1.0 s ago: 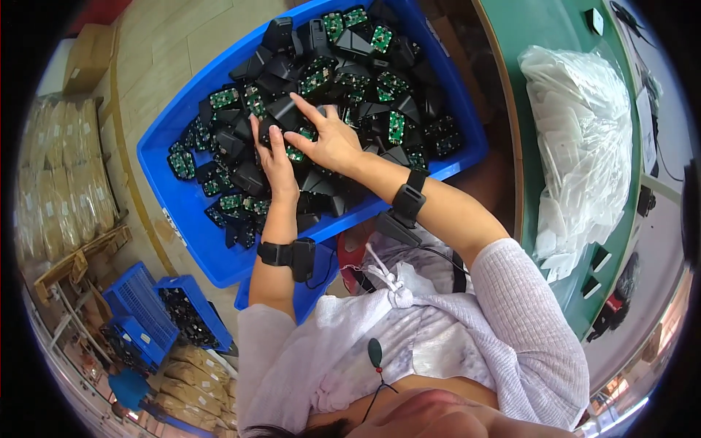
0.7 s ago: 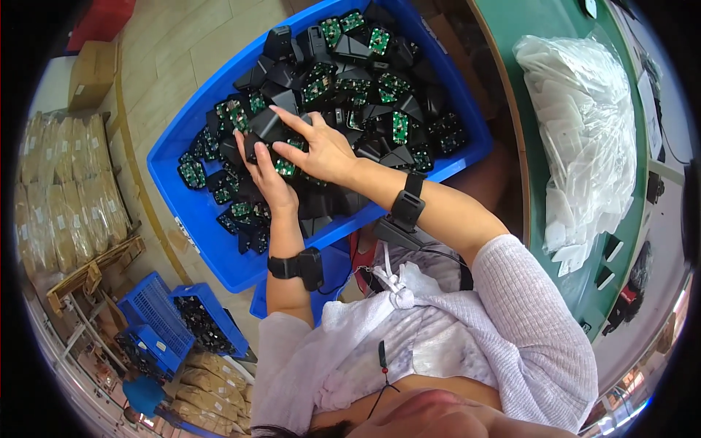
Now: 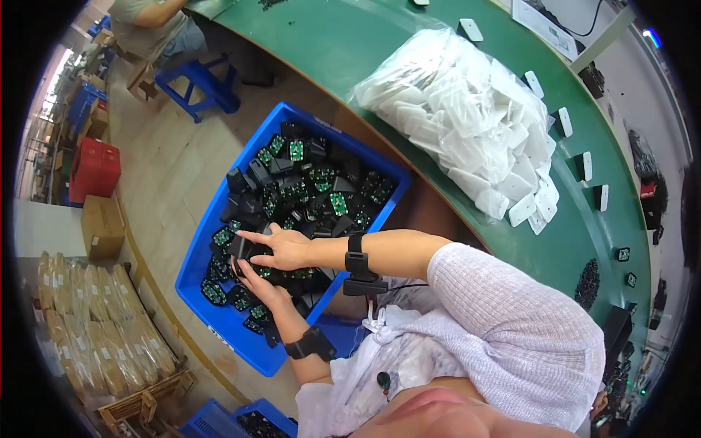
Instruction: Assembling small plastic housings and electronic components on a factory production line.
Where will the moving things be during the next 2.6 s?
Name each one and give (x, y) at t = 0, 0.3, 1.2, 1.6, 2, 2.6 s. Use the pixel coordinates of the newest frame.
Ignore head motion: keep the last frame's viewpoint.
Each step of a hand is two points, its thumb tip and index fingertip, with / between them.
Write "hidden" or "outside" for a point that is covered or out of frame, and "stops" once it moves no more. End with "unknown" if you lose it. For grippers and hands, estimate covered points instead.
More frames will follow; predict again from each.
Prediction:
bunch of black housings with circuit boards: (254, 256) (244, 247) (285, 139) (617, 179) (619, 305) (603, 313)
left hand: (238, 262)/(236, 253) (229, 252)/(229, 243) (239, 144)/(245, 117) (624, 150)/(616, 134) (631, 294)/(634, 278) (616, 296)/(611, 288)
right hand: (254, 263)/(237, 234) (243, 253)/(229, 224) (280, 156)/(269, 85) (629, 186)/(645, 166) (623, 306)/(635, 305) (611, 325)/(617, 323)

